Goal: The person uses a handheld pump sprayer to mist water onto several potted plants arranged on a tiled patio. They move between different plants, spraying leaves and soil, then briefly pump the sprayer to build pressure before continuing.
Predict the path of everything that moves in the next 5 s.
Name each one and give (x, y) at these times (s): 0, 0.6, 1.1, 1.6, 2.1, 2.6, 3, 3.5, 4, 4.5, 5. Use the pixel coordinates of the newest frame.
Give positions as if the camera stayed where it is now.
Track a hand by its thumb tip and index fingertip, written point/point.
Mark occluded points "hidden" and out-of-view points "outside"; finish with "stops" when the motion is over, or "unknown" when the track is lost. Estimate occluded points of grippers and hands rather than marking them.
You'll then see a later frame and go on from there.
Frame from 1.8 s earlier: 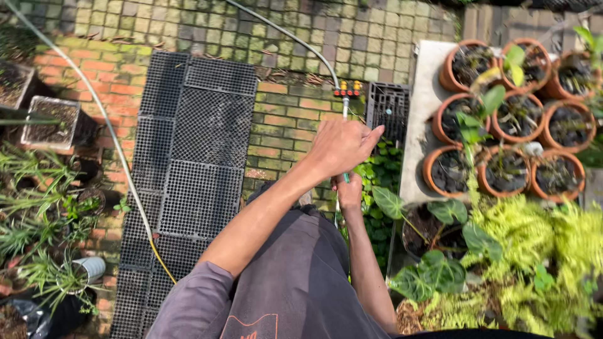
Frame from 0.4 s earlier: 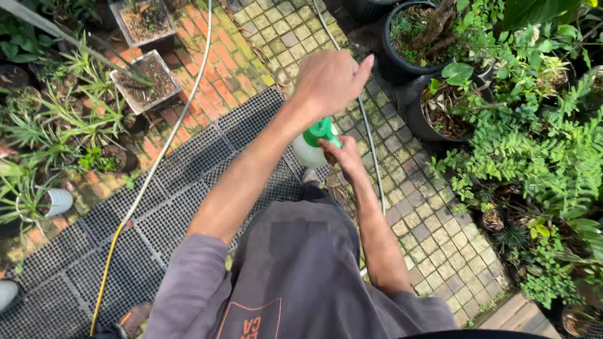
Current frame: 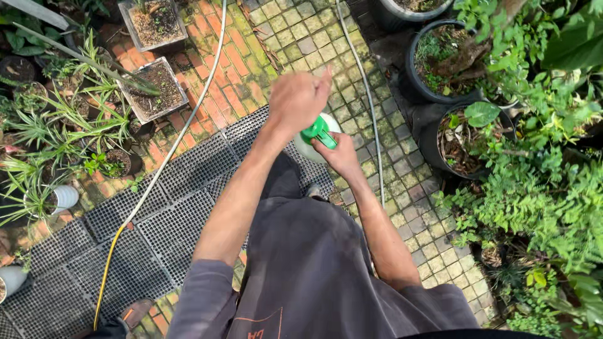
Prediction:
white pump sprayer with green top: (317, 137) (269, 19) outside outside outside outside outside outside outside outside outside
left hand: (328, 74)/(311, 103) outside outside outside outside outside outside outside outside outside outside
right hand: (312, 143)/(316, 144) (274, 40)/(279, 41) outside outside outside outside outside outside outside outside outside

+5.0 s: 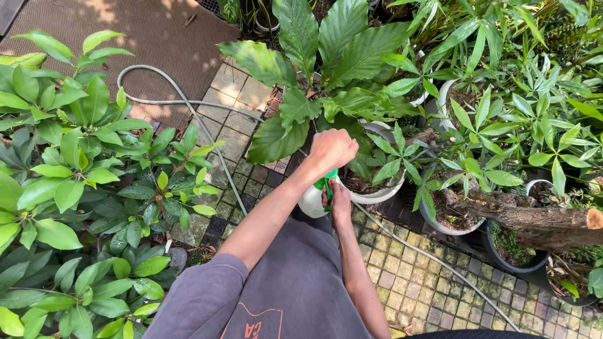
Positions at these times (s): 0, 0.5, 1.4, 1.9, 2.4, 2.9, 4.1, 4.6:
white pump sprayer with green top: (318, 194) (316, 210) (318, 233) (338, 205) (357, 199) (369, 206) (356, 208) (327, 201)
left hand: (356, 141)/(343, 148) (357, 164)/(345, 173) (371, 192)/(356, 205) (398, 158)/(379, 165) (406, 149)/(388, 157) (405, 161)/(389, 169) (406, 169)/(388, 178) (387, 165)/(368, 170)
right hand: (333, 179)/(326, 190) (333, 198)/(323, 206) (334, 226)/(322, 234) (353, 191)/(341, 203) (368, 184)/(356, 194) (374, 190)/(366, 200) (365, 197)/(355, 204) (341, 198)/(328, 205)

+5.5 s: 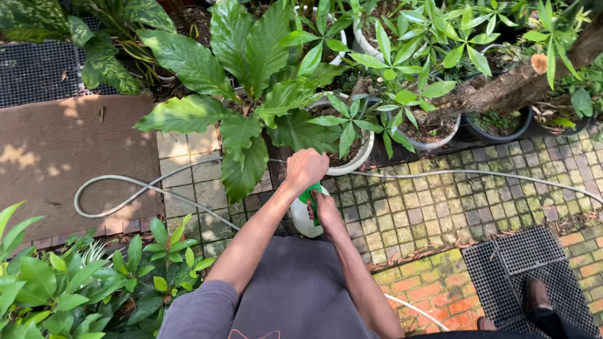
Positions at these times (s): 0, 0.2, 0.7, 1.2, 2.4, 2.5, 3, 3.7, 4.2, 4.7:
white pump sprayer with green top: (308, 208) (306, 203) (313, 200) (308, 204) (305, 193) (306, 200) (321, 198) (353, 204) (352, 212) (346, 213)
left hand: (329, 151)/(317, 163) (336, 145)/(324, 157) (340, 145)/(328, 157) (335, 150)/(323, 158) (329, 139)/(319, 147) (334, 127)/(323, 137) (340, 131)/(329, 144) (352, 147)/(345, 161) (329, 153)/(328, 169) (324, 160)/(322, 174)
right hand: (316, 191)/(310, 202) (316, 191)/(310, 204) (320, 187)/(313, 201) (319, 189)/(313, 202) (319, 177)/(313, 193) (318, 175)/(313, 191) (327, 179)/(323, 193) (353, 187)/(353, 201) (345, 195)/(350, 209) (340, 196)/(346, 210)

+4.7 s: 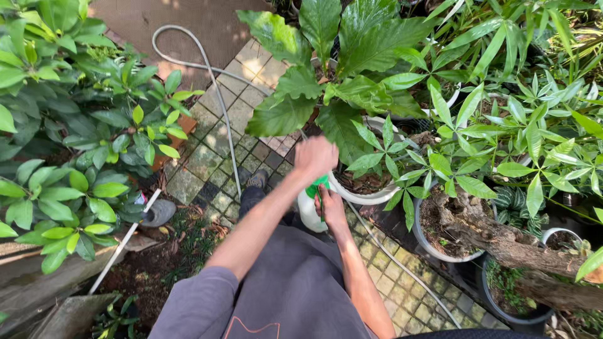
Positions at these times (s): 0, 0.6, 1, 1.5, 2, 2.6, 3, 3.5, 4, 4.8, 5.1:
white pump sprayer with green top: (315, 202) (325, 215) (327, 215) (325, 219) (330, 221) (325, 230) (313, 238) (309, 242) (306, 237) (310, 250) (303, 249)
left hand: (337, 144)/(325, 154) (354, 162)/(342, 175) (358, 171)/(346, 178) (356, 170)/(345, 175) (362, 169)/(352, 178) (345, 171)/(334, 178) (348, 175)/(336, 183) (354, 198)/(344, 201) (350, 187)/(335, 189) (352, 210)/(338, 212) (350, 212)/(336, 213)
right hand: (322, 189)/(317, 205) (338, 200)/(330, 212) (341, 198)/(333, 211) (331, 204)/(329, 215) (329, 210)/(331, 218) (321, 221)/(326, 225) (314, 224)/(317, 240) (317, 226)/(318, 236) (310, 219)/(312, 223) (314, 231)/(316, 235) (310, 229)/(311, 237)

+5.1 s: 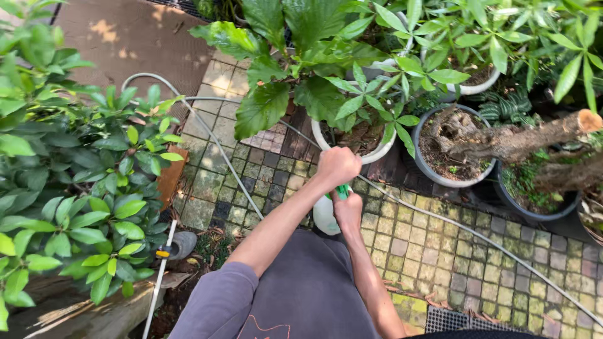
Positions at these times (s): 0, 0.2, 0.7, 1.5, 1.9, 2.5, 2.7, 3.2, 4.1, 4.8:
white pump sprayer with green top: (330, 208) (318, 202) (308, 191) (281, 77) (268, 59) (247, 64) (237, 58) (206, 29) outside outside
left hand: (359, 155)/(347, 164) (348, 144)/(341, 152) (338, 116)/(329, 127) (291, 12)/(287, 26) (277, 1)/(273, 13) outside outside/(238, 10) outside outside outside
right hand: (329, 189)/(333, 198) (321, 189)/(324, 198) (311, 174)/(313, 185) (282, 76)/(286, 83) (269, 57)/(273, 66) (250, 57)/(256, 66) (243, 50)/(247, 58) (215, 20)/(217, 29) outside outside

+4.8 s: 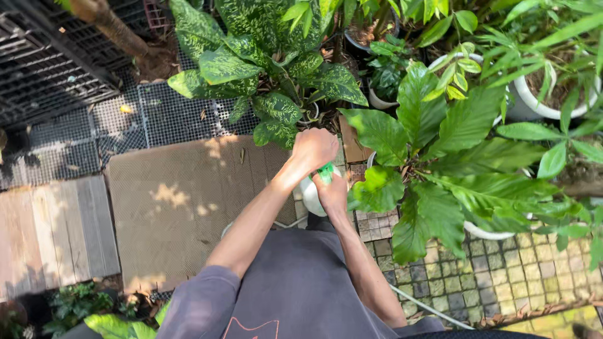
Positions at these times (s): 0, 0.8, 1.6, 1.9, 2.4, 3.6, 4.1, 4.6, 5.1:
white pump sprayer with green top: (318, 188) (296, 203) (306, 205) (320, 205) (342, 205) (348, 201) (349, 196) (345, 188) (344, 174)
left hand: (338, 139)/(329, 147) (330, 159)/(321, 161) (343, 145)/(331, 157) (352, 151)/(342, 161) (371, 144)/(360, 157) (372, 152)/(361, 162) (378, 135)/(367, 148) (370, 134)/(361, 140) (364, 106)/(354, 120)
right hand: (315, 176)/(319, 177) (303, 186)/(304, 196) (309, 189)/(312, 198) (321, 191)/(324, 199) (339, 192)/(343, 197) (344, 186)/(348, 195) (345, 182)/(348, 185) (341, 174)/(345, 179) (338, 161)/(342, 163)

